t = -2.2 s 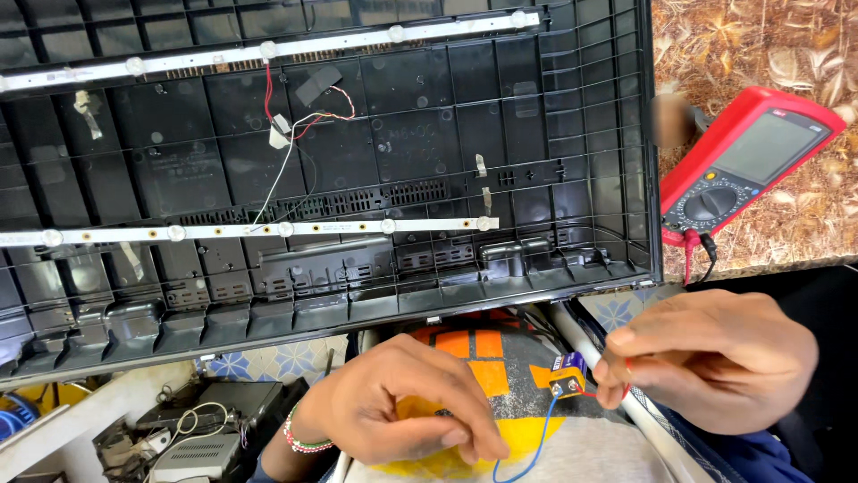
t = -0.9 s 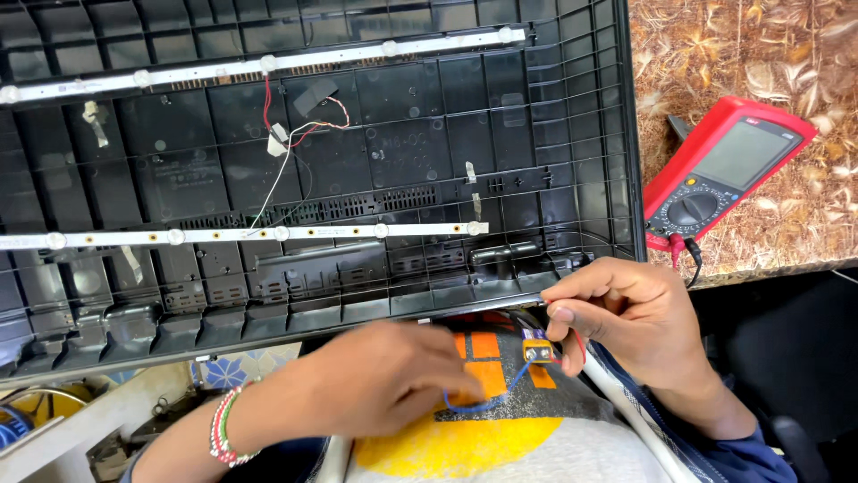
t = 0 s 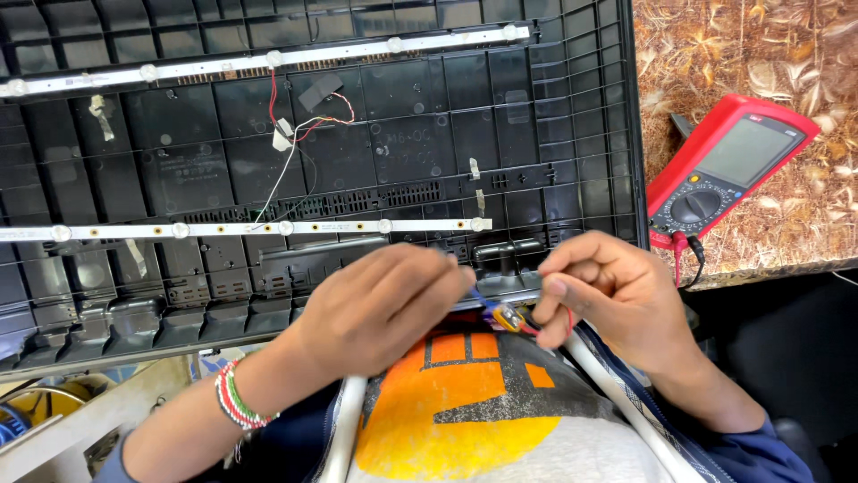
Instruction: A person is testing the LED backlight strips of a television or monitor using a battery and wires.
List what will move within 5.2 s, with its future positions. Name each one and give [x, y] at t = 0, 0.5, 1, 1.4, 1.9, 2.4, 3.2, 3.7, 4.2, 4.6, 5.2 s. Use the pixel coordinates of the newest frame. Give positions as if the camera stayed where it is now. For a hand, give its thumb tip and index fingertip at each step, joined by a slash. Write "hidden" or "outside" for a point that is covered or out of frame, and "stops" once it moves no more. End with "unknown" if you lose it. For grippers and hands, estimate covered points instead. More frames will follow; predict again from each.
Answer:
9V battery with red and blue wires: [507, 318] [494, 322] [496, 321] [495, 321] [494, 321] [495, 322] [495, 319] [500, 313] [503, 315] [512, 316] [536, 318]
left hand: [449, 295]/[467, 276] [485, 213]/[501, 195] [476, 206]/[493, 188] [475, 206]/[491, 187] [475, 206]/[486, 187] [477, 210]/[491, 188] [487, 210]/[498, 197] [531, 259]/[539, 247] [540, 266]/[550, 260] [500, 243]/[522, 221] [506, 279]/[518, 268]
right hand: [551, 282]/[545, 273] [504, 226]/[498, 217] [506, 227]/[502, 224] [504, 227]/[501, 223] [502, 226]/[497, 223] [503, 228]/[498, 223] [504, 220]/[507, 216] [553, 226]/[551, 213] [561, 235]/[561, 213] [549, 267]/[545, 258] [550, 251]/[531, 249]

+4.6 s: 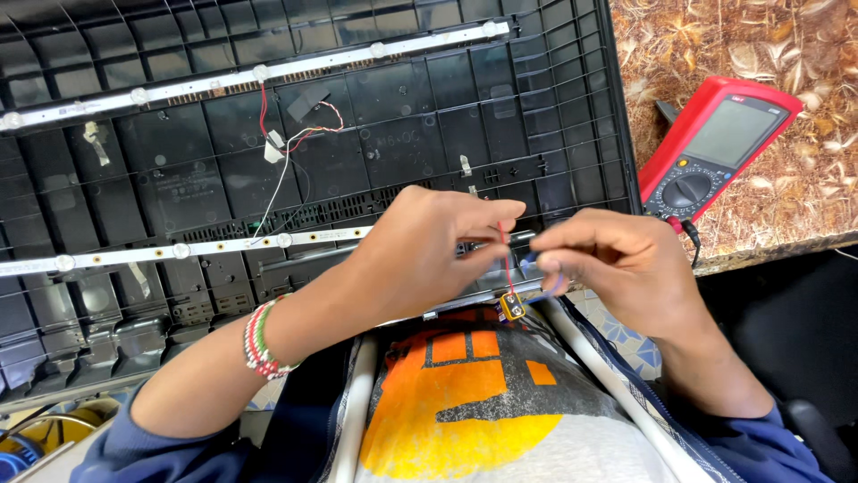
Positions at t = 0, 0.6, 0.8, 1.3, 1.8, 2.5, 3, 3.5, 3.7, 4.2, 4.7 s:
9V battery with red and blue wires: [511, 309] [534, 307] [524, 302] [493, 314] [510, 315] [491, 311] stops
left hand: [493, 237]/[514, 213] [500, 270]/[510, 259] [491, 234]/[491, 239] [461, 214]/[480, 207] [484, 194]/[485, 196] [479, 204]/[488, 192] [479, 207]/[488, 197] [474, 210]/[485, 199] stops
right hand: [544, 258]/[539, 248] [544, 241]/[525, 241] [527, 238]/[510, 233] [501, 219]/[498, 211] [505, 208]/[502, 203] [502, 219]/[496, 211] stops

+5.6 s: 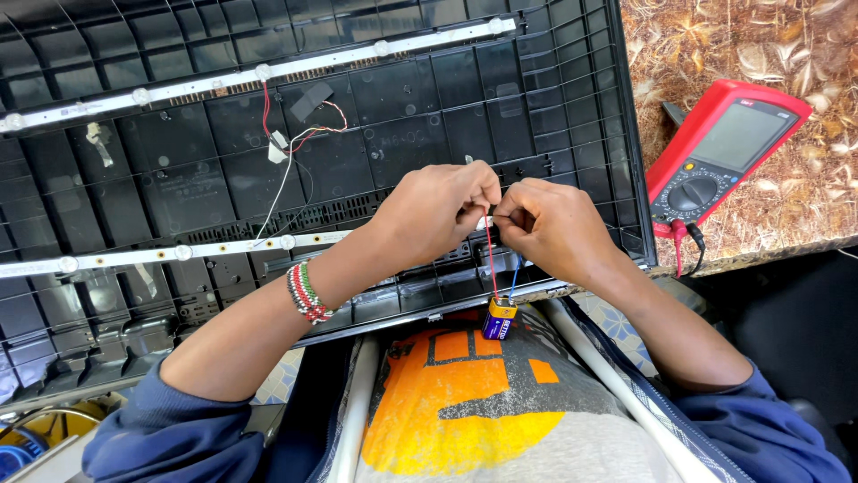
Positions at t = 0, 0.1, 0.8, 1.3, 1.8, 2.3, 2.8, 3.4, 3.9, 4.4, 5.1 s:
9V battery with red and blue wires: [499, 319] [500, 318] [501, 318] [501, 318] [501, 318] [501, 318] [501, 319] [455, 324] [459, 328] [461, 327] [468, 318]
left hand: [477, 208]/[487, 200] [474, 211]/[483, 201] [452, 221]/[464, 212] [450, 220]/[464, 213] [450, 220]/[465, 214] [451, 220]/[465, 213] [448, 220]/[463, 209] [376, 241]/[377, 230] [397, 232]/[404, 223] stops
right hand: [502, 222]/[499, 222] [502, 222]/[500, 224] [502, 218]/[503, 225] [501, 218]/[504, 225] [501, 219]/[504, 225] [500, 216]/[505, 223] [496, 213]/[499, 217] [445, 224]/[436, 220] [484, 227]/[483, 223] [486, 225]/[485, 223] [503, 222]/[502, 222]

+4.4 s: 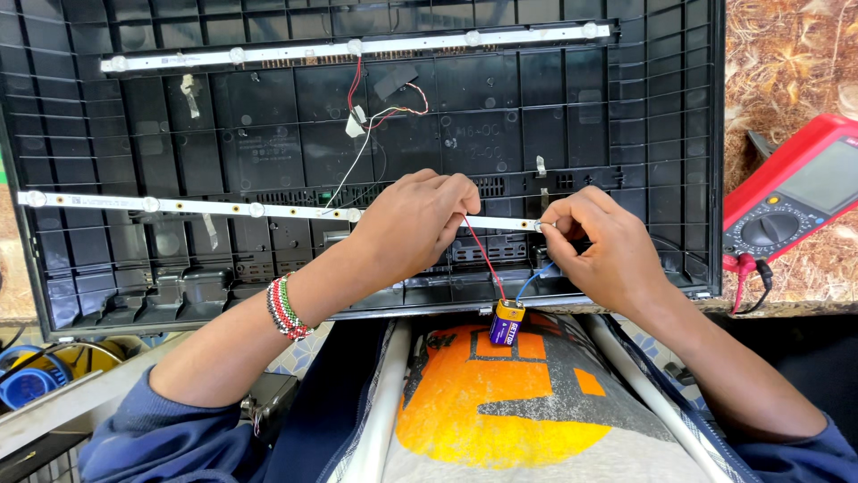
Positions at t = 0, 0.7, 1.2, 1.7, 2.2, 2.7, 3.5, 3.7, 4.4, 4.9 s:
9V battery with red and blue wires: [507, 323] [516, 316] [516, 315] [517, 316] [513, 322] [509, 329] [507, 328] [490, 348] [469, 372] [472, 364]
left hand: [460, 218]/[470, 210] [459, 217]/[465, 209] [461, 217]/[465, 210] [459, 215]/[465, 209] [547, 309]/[558, 300] [521, 290]/[528, 281] [433, 283]/[443, 272] [413, 319]/[418, 293] [408, 314]/[436, 309] [413, 321]/[421, 309]
right hand: [548, 226]/[547, 224] [565, 225]/[564, 225] [564, 224]/[564, 226] [562, 224]/[560, 224] [557, 244]/[547, 240] [525, 284]/[523, 237] [553, 304]/[537, 305] [551, 292]/[533, 291] [494, 284]/[476, 276] [505, 284]/[495, 275]

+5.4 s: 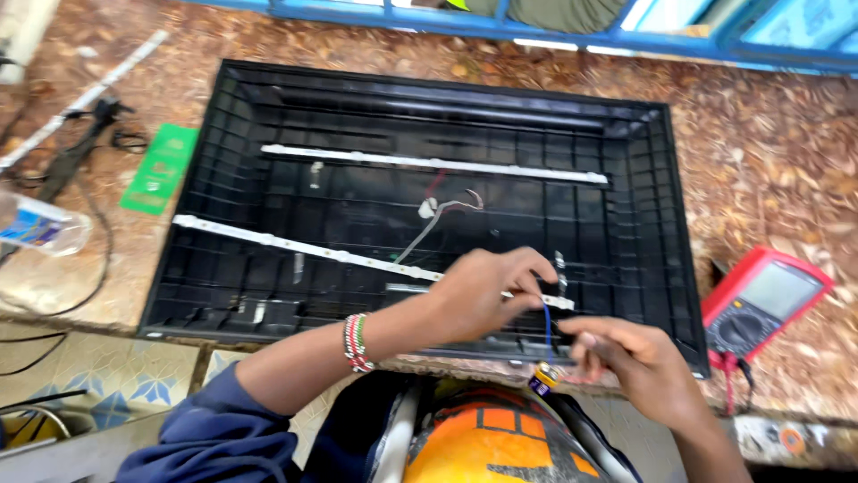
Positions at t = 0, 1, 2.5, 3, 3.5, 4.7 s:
9V battery with red and blue wires: [543, 380] [561, 387] [556, 388] stops
left hand: [538, 304]/[547, 279] [513, 284]/[516, 285] [505, 288]/[507, 286] stops
right hand: [586, 337]/[562, 330] [575, 303]/[570, 294] [583, 302]/[576, 296] stops

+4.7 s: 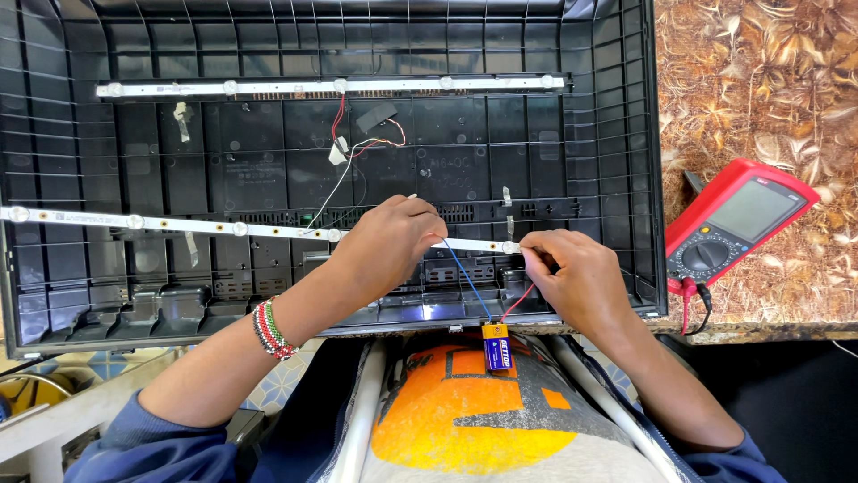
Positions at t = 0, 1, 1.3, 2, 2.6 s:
left hand: [439, 244]/[441, 235] [524, 230]/[526, 232] [525, 238]/[519, 236] stops
right hand: [528, 250]/[521, 241] [539, 253]/[541, 248] stops

